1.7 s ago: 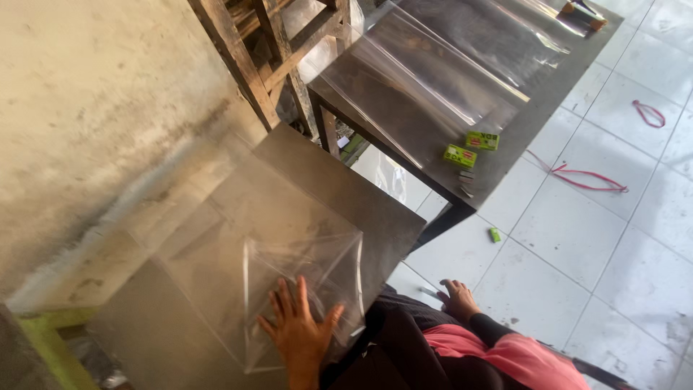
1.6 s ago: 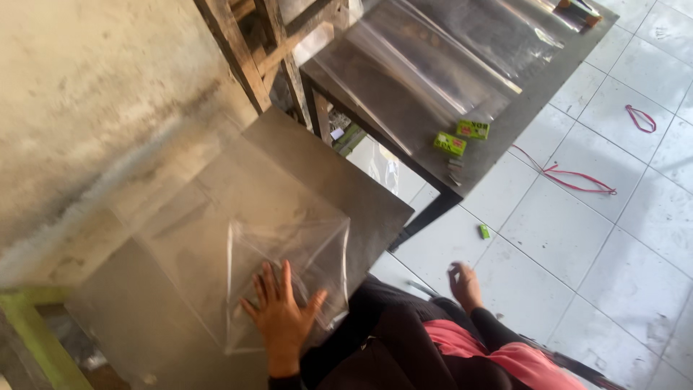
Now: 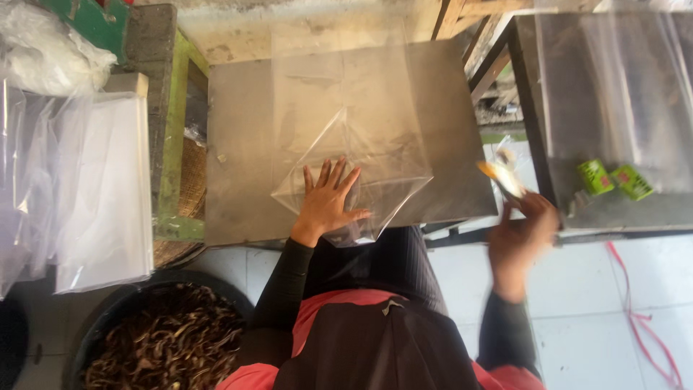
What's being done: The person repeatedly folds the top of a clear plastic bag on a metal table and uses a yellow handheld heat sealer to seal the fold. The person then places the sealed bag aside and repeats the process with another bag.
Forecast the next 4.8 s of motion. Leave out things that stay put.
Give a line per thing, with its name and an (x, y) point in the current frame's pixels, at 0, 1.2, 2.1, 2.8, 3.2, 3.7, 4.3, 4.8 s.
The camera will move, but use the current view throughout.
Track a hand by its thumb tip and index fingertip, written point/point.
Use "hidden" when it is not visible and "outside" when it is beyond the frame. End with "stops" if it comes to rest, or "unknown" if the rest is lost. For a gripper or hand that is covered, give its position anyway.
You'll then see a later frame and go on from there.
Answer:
clear plastic bag: (346, 130) (331, 153) (340, 162) (337, 151) (327, 151) (321, 148) (316, 144) (316, 144)
yellow and black handheld sealer: (505, 182) (447, 156) stops
left hand: (369, 214)/(357, 167) (332, 242)/(343, 212) (329, 184)/(319, 170) (347, 255)/(353, 269) (350, 287)/(337, 300) (320, 194)/(288, 168) (349, 219)/(330, 179) (360, 234)/(340, 188)
right hand: (511, 208)/(522, 203) (360, 241)/(354, 227) (409, 201)/(420, 184) (413, 177)/(414, 178) (405, 176)/(411, 159) (345, 203)/(344, 163) (349, 179)/(345, 149) (325, 187)/(310, 171)

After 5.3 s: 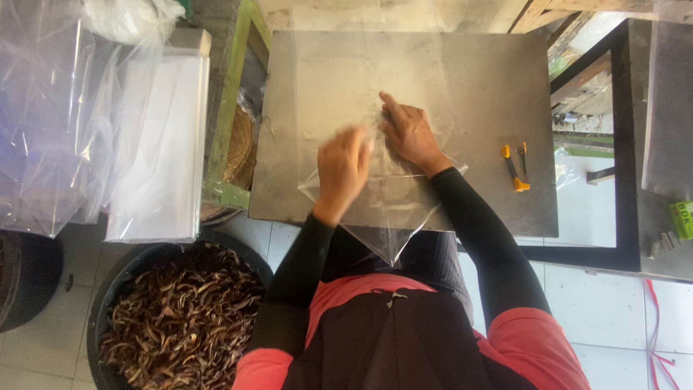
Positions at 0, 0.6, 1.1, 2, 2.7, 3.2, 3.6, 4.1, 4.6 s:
clear plastic bag: (377, 130) (371, 134) (389, 138) (387, 154) (391, 152) (392, 142) stops
left hand: (370, 143)/(364, 128) (374, 96)/(366, 110) (370, 152)/(343, 153) (354, 266)/(366, 233) (380, 245)/(384, 223) (380, 206)/(367, 204) (378, 205)/(371, 185) (373, 209)/(376, 194) (354, 206)/(361, 197)
right hand: (381, 124)/(385, 92) (404, 132)/(405, 135) (443, 169)/(448, 171) (406, 261)/(398, 235) (396, 241)/(385, 223) (410, 207)/(414, 208) (411, 207)/(418, 210) (415, 213)/(390, 192) (403, 219)/(394, 192)

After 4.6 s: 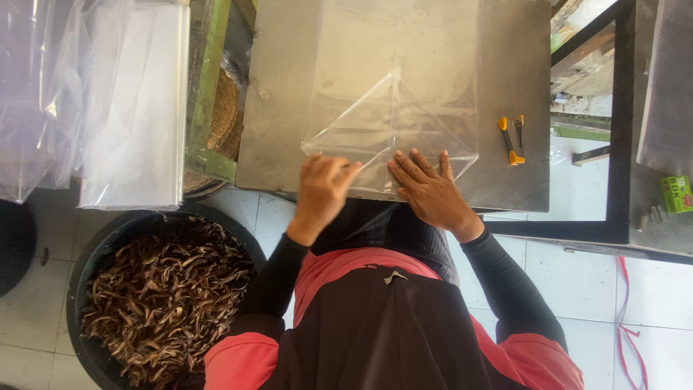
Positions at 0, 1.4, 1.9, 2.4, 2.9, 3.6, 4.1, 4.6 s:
left hand: (350, 175)/(358, 165) (393, 123)/(404, 121) (372, 118)/(394, 124) (399, 141)/(390, 121) (402, 141)/(395, 118) (338, 108)/(362, 115) (385, 164)/(378, 151) (385, 169)/(382, 159)
right hand: (400, 190)/(391, 162) (391, 80)/(392, 70) (402, 151)/(392, 146) (432, 113)/(452, 93) (433, 116)/(449, 101) (402, 136)/(419, 115) (400, 149)/(417, 127) (399, 163)/(416, 133)

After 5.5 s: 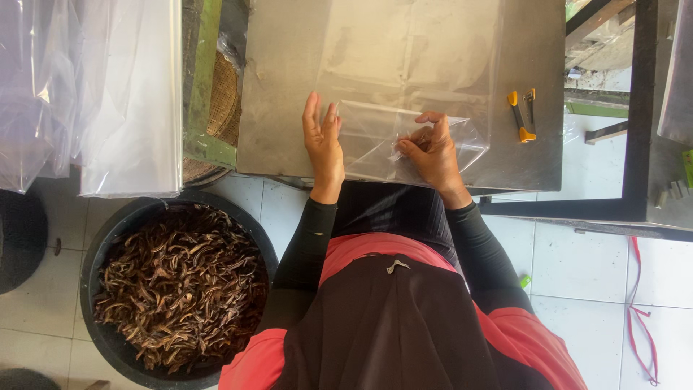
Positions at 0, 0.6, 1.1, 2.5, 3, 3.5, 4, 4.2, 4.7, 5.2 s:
yellow and black handheld sealer: (523, 116) (523, 116) (523, 116) (532, 116) (427, 151) (415, 146) (413, 143) (413, 143) (406, 144) (405, 141)
left hand: (332, 116)/(317, 98) (389, 152)/(363, 128) (396, 149)/(393, 147) (393, 148)/(390, 150) (394, 150)/(393, 150) (393, 147)/(393, 133) (393, 148)/(395, 137) (397, 156)/(393, 139) (379, 124)/(396, 127) (385, 131)/(394, 133)
right hand: (403, 142)/(419, 121) (406, 138)/(429, 112) (423, 127)/(437, 105) (530, 119)/(530, 114) (424, 159)/(419, 147) (412, 151)/(407, 145) (410, 149)/(411, 146) (410, 149)/(411, 147) (405, 147)/(402, 145) (401, 146)/(400, 145)

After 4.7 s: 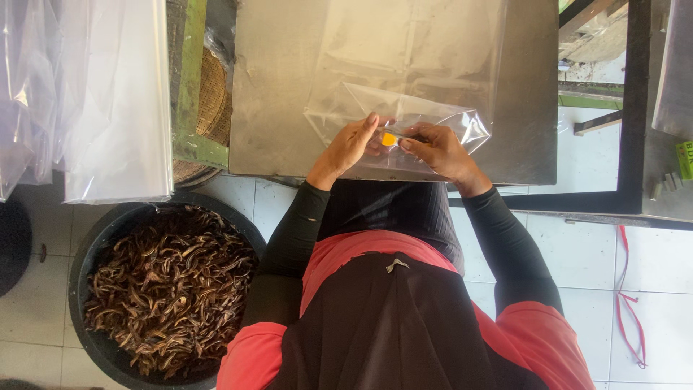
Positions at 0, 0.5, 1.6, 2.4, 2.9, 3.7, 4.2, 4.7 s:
clear plastic bag: (407, 90) (408, 89) (406, 90) (410, 88) (409, 89) (410, 91) (413, 91) (384, 87)
yellow and black handheld sealer: (407, 140) (407, 137) (420, 143) (418, 134) (415, 132) (415, 155) (415, 151) (519, 115)
left hand: (377, 119)/(394, 122) (384, 127)/(393, 128) (391, 146)/(395, 138) (399, 150)/(399, 129) (399, 150)/(397, 133) (391, 131)/(398, 121) (400, 154)/(394, 144) (371, 133)/(357, 131)
right hand: (404, 143)/(401, 140) (400, 142)/(398, 141) (417, 150)/(417, 143) (418, 137)/(412, 134) (413, 138)/(411, 137) (414, 154)/(411, 152) (412, 155)/(414, 151) (510, 121)/(522, 112)

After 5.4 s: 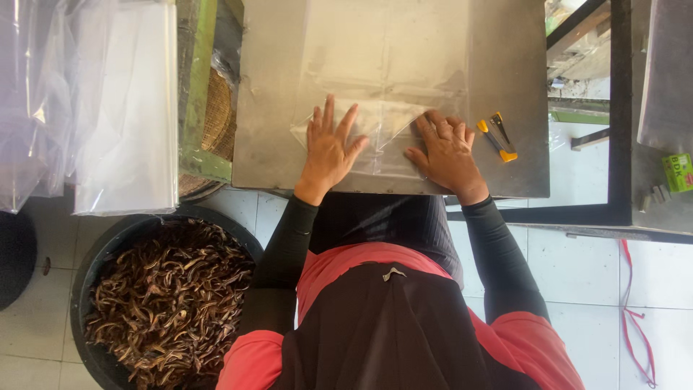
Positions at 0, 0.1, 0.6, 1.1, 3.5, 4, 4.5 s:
clear plastic bag: (383, 90) (383, 90) (383, 90) (383, 90) outside (25, 129) (58, 104)
left hand: (368, 138)/(353, 103) (362, 125)/(345, 92) (330, 104)/(317, 91) (374, 132)/(355, 98) outside outside (116, 105)/(92, 94)
right hand: (407, 150)/(418, 116) (409, 151)/(423, 113) (362, 143)/(369, 103) (362, 138)/(370, 101) (423, 121)/(428, 112) (418, 124)/(423, 112) (624, 139)/(633, 133)

